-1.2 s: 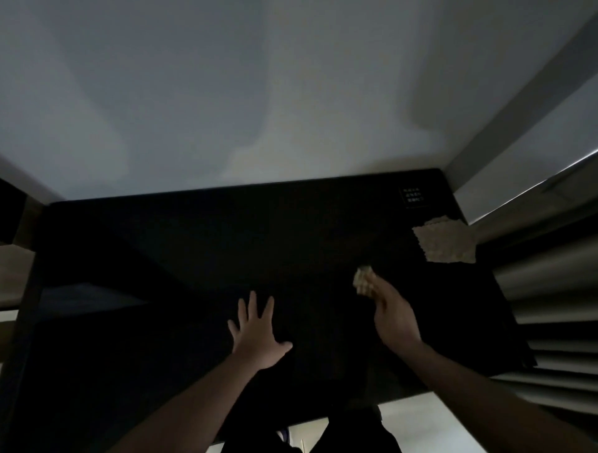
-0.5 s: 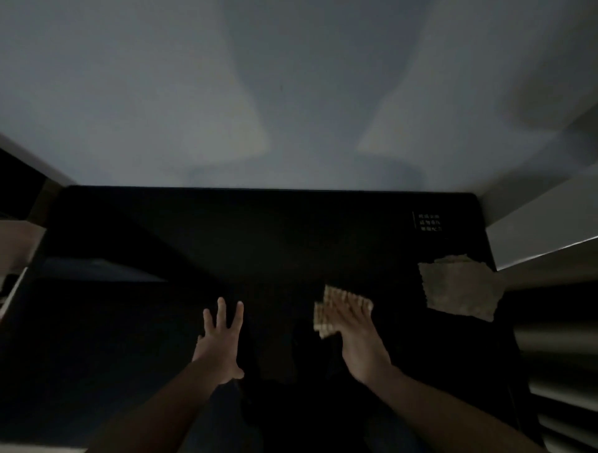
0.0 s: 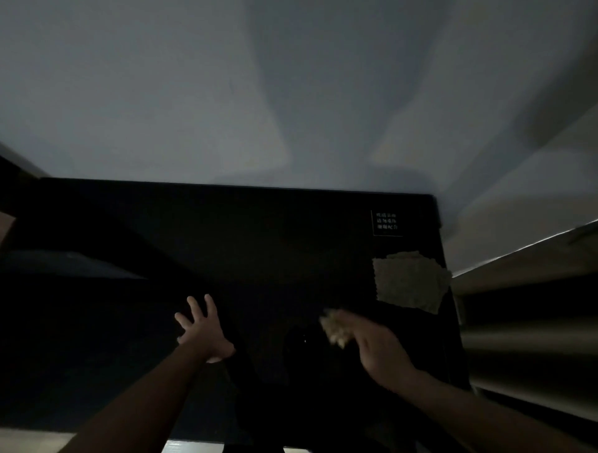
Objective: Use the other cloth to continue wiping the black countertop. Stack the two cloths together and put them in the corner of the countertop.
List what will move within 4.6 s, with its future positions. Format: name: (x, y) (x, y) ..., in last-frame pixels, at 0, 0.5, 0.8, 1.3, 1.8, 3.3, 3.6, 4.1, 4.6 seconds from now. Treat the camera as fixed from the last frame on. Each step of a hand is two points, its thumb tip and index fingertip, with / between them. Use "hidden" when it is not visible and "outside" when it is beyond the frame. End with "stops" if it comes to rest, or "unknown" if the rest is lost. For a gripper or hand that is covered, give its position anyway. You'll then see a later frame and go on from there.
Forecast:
yellow checkered cloth: (337, 328) (352, 221) (340, 297) (358, 314) (360, 381) (408, 433) (419, 426) (435, 280) (415, 215)
left hand: (236, 348)/(209, 295) (235, 351)/(208, 293) (236, 350)/(210, 293) (235, 350)/(209, 293) (237, 350)/(208, 295) (304, 418)/(310, 384) (394, 430)/(392, 399) (416, 279)/(411, 281) (401, 221)/(384, 209)
right hand: (355, 333)/(334, 320) (347, 239)/(343, 219) (344, 320)/(330, 293) (374, 333)/(364, 307) (363, 410)/(344, 378) (416, 452)/(452, 436) (425, 418)/(429, 404) (444, 270)/(442, 261) (426, 210)/(430, 195)

